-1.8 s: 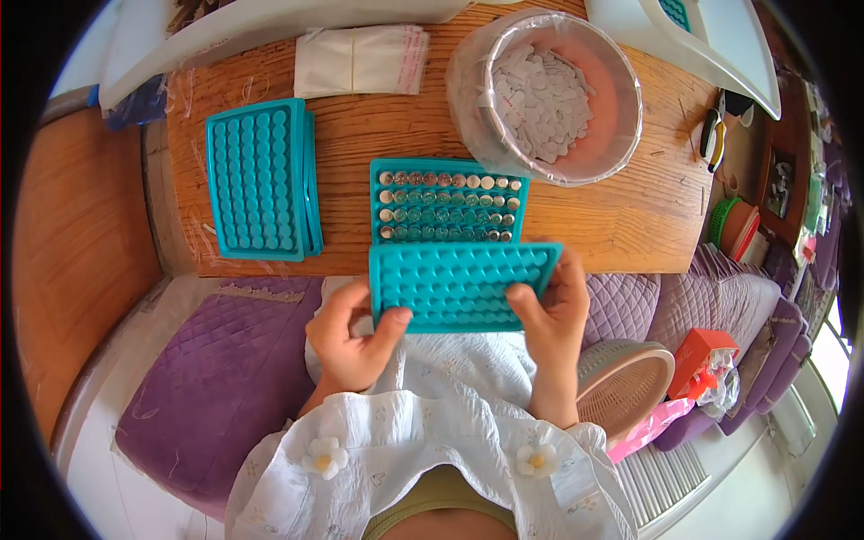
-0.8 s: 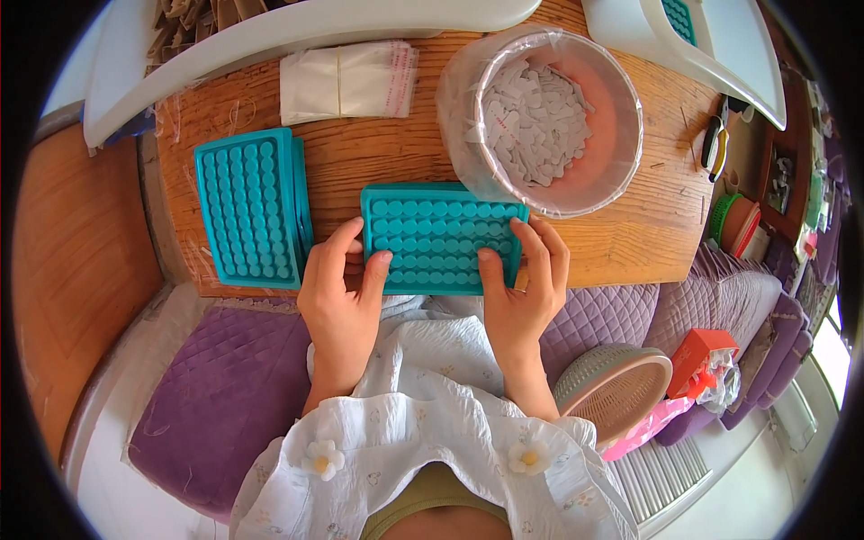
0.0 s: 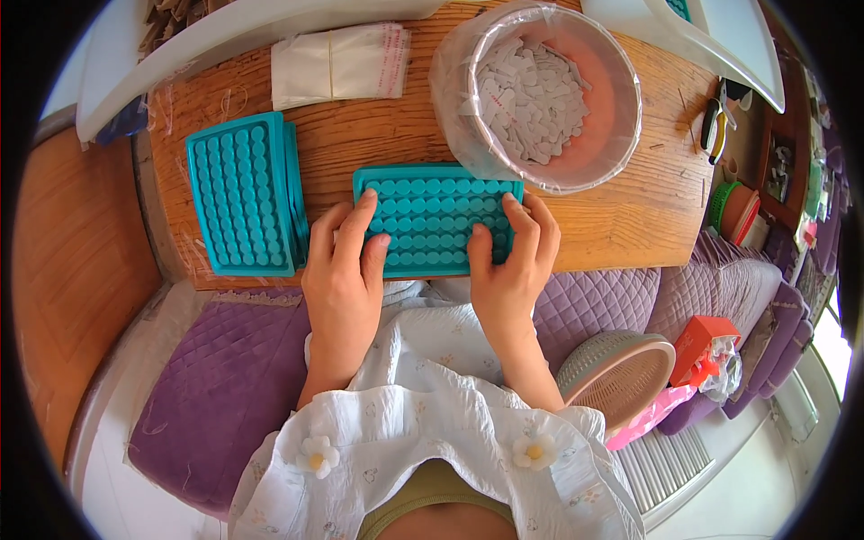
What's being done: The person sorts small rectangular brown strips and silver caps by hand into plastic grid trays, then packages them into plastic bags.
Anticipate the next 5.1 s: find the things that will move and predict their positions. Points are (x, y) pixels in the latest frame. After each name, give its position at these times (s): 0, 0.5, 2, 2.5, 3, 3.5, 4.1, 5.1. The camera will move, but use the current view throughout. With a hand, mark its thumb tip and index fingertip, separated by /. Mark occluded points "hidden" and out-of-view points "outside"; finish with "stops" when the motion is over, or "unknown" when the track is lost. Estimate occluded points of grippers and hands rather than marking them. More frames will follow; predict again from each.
teal plastic grid tray: (437, 221) (440, 255) hidden hidden hidden (628, 386) (622, 366) (642, 376)
teal plastic grid tray: hidden hidden (495, 313) (545, 342) (607, 365) hidden (195, 145) (231, 159)
left hand: (385, 239)/(370, 194) (409, 277)/(379, 234) (423, 334)/(435, 359) (457, 353)/(501, 369) (561, 422)/(632, 393) unknown
right hand: (480, 225)/(510, 197) (479, 262)/(517, 239) (575, 318)/(533, 232) (612, 365)/(595, 279) (633, 391)/(643, 316) (669, 412)/(670, 338) (664, 407)/(673, 325) (661, 416)/(679, 362)

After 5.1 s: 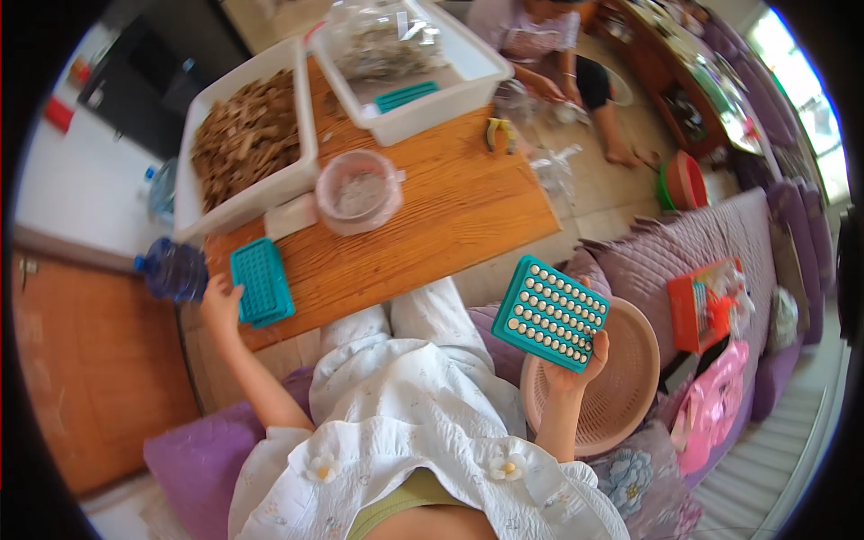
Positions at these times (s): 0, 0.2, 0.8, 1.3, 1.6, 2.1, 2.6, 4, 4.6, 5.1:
teal plastic grid tray: (552, 313) (608, 340) (690, 349) (707, 364) (707, 363) (713, 288) (704, 309) (696, 309) (703, 305) (703, 305)
left hand: (238, 286)/(222, 275) (404, 259)/(448, 249) (695, 306)/(690, 322) (716, 293)/(708, 297) (698, 316)/(690, 311) (675, 328)/(683, 326) (695, 286)/(692, 279) (688, 289)/(683, 289) (674, 292)/(680, 289) (467, 330)/(484, 335)
right hand: (609, 335)/(588, 283) (647, 368)/(634, 314) (701, 372)/(687, 345) (710, 385)/(708, 367) (712, 384)/(709, 367) (721, 307)/(717, 290) (710, 318)/(705, 307) (703, 323)/(694, 322) (711, 358)/(713, 346) (630, 386)/(650, 369)

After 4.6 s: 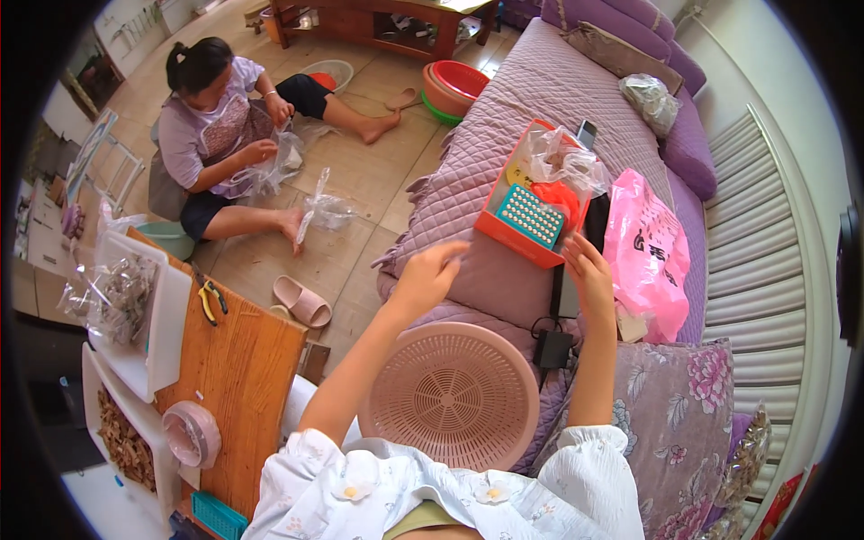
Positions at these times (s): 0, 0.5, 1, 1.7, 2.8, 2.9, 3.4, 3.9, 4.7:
pink plastic colander basket: (448, 397) (456, 393) (517, 304) (478, 349) (407, 395) stops
left hand: (455, 262)/(463, 248) (319, 463)/(335, 454) (298, 463)/(298, 463) (273, 407)/(286, 402) (296, 438)/(307, 439) (302, 439)/(311, 436) (225, 532)/(242, 507) unknown
right hand: (581, 253)/(574, 236) (514, 360)/(521, 327) (560, 324)/(556, 303) (538, 341)/(537, 315) (218, 403)/(205, 393) (215, 401)/(205, 394) (209, 399)/(203, 392) (187, 438)/(179, 435) (205, 452)/(216, 448)

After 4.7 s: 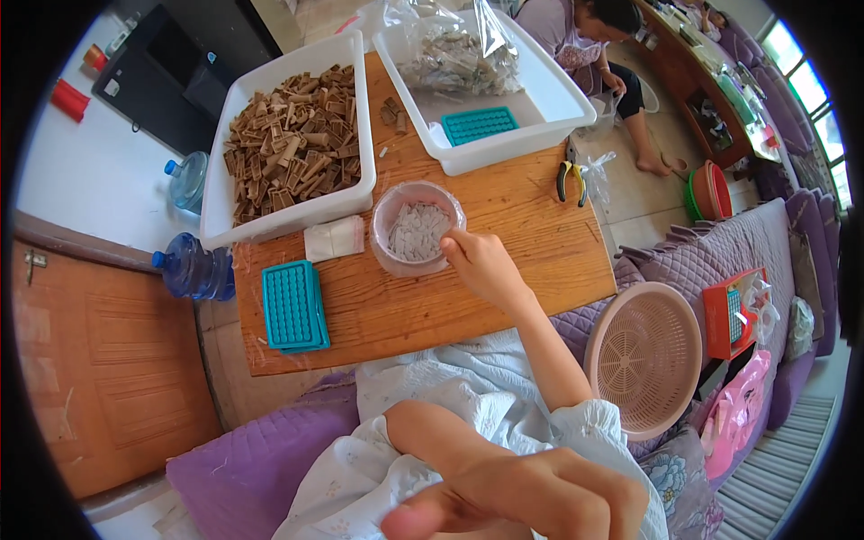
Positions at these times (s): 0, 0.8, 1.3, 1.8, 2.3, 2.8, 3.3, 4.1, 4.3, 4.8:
plastic-lined pink tub of white pieces: (417, 228) (504, 216) (507, 211) stops
handful of brown strips: hidden hidden hidden hidden hidden hidden hidden (284, 177) (286, 171) (313, 173)
left hand: outside/(696, 512) (548, 398)/(650, 503) (593, 310)/(682, 456) (628, 378)/(681, 504) (614, 481)/(642, 539) (351, 192)/(340, 188) (385, 191)/(374, 190) (298, 172)/(290, 170) (290, 166)/(283, 164) (314, 177)/(311, 172)
right hand: (445, 240)/(451, 248) (520, 259)/(511, 249) (539, 263)/(533, 254) (553, 278)/(545, 270) (551, 287)/(543, 279) (550, 290)/(544, 283) (527, 278)/(519, 272) (537, 278)/(527, 271) (537, 272)/(529, 266) (362, 129)/(359, 125)

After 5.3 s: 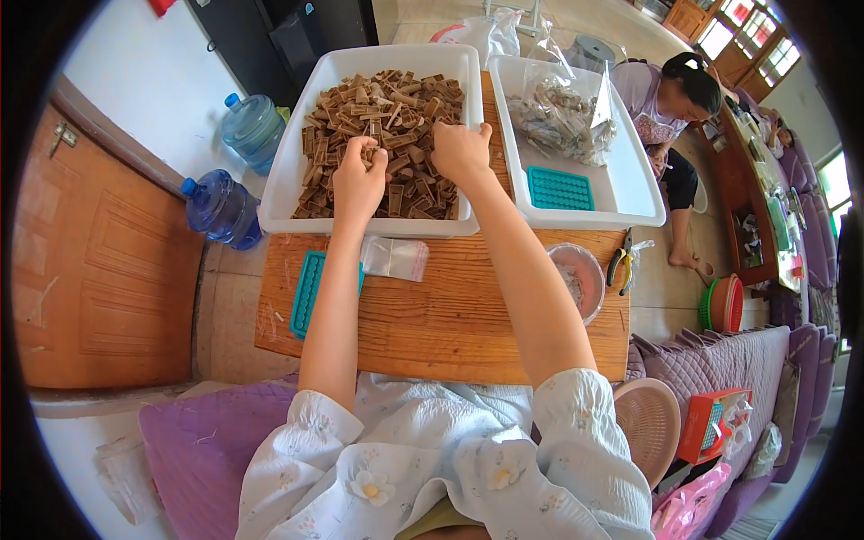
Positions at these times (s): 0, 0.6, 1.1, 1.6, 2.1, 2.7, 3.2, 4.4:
handful of brown strips: (370, 154) (358, 170) (343, 166) (341, 166) (324, 172) (335, 174) (337, 170) (338, 167)
left hand: (385, 151)/(375, 148) (355, 138)/(359, 147) (317, 137)/(349, 137) (314, 139)/(345, 136) (307, 144)/(330, 138) (318, 145)/(328, 139) (327, 144)/(330, 140) (326, 143)/(330, 139)
right hand: (447, 153)/(446, 145) (449, 109)/(444, 101) (439, 147)/(443, 142) (438, 156)/(437, 136) (325, 169)/(315, 142) (323, 115)/(341, 101) (435, 137)/(425, 136) (404, 107)/(413, 109)

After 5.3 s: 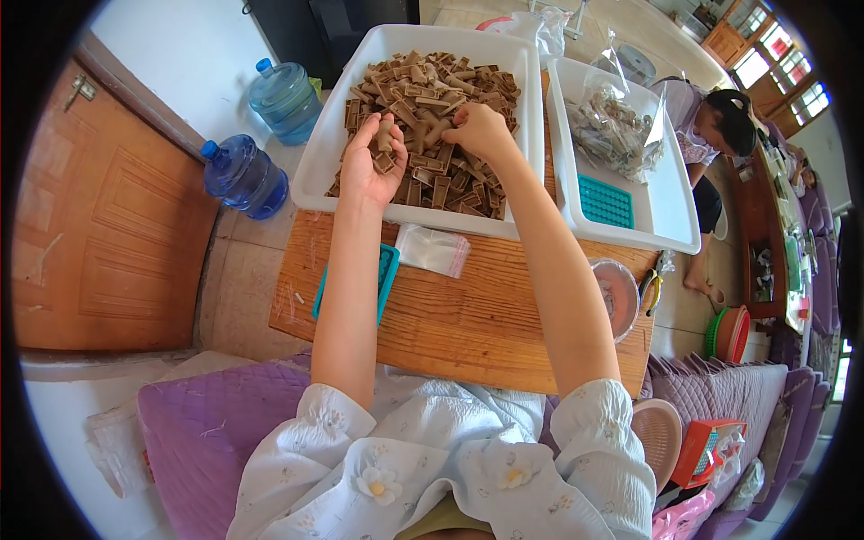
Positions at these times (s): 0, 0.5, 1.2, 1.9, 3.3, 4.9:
handful of brown strips: (383, 146) (382, 144) (378, 190) (493, 319) (477, 335) (477, 335)
handful of brown strips: (450, 127) (433, 123) (510, 241) (506, 301) stops
a few brown strips: hidden hidden hidden hidden (459, 189) (500, 336)
left hand: (374, 117)/(379, 114) (373, 116)/(379, 114) (350, 173)/(371, 156) (483, 292)/(494, 274) (459, 201)/(451, 187) (439, 181)/(428, 163)
right hand: (446, 138)/(462, 125) (421, 130)/(450, 129) (563, 220)/(527, 202) (556, 311)/(522, 285) (551, 343)/(550, 338) (555, 351)/(554, 342)

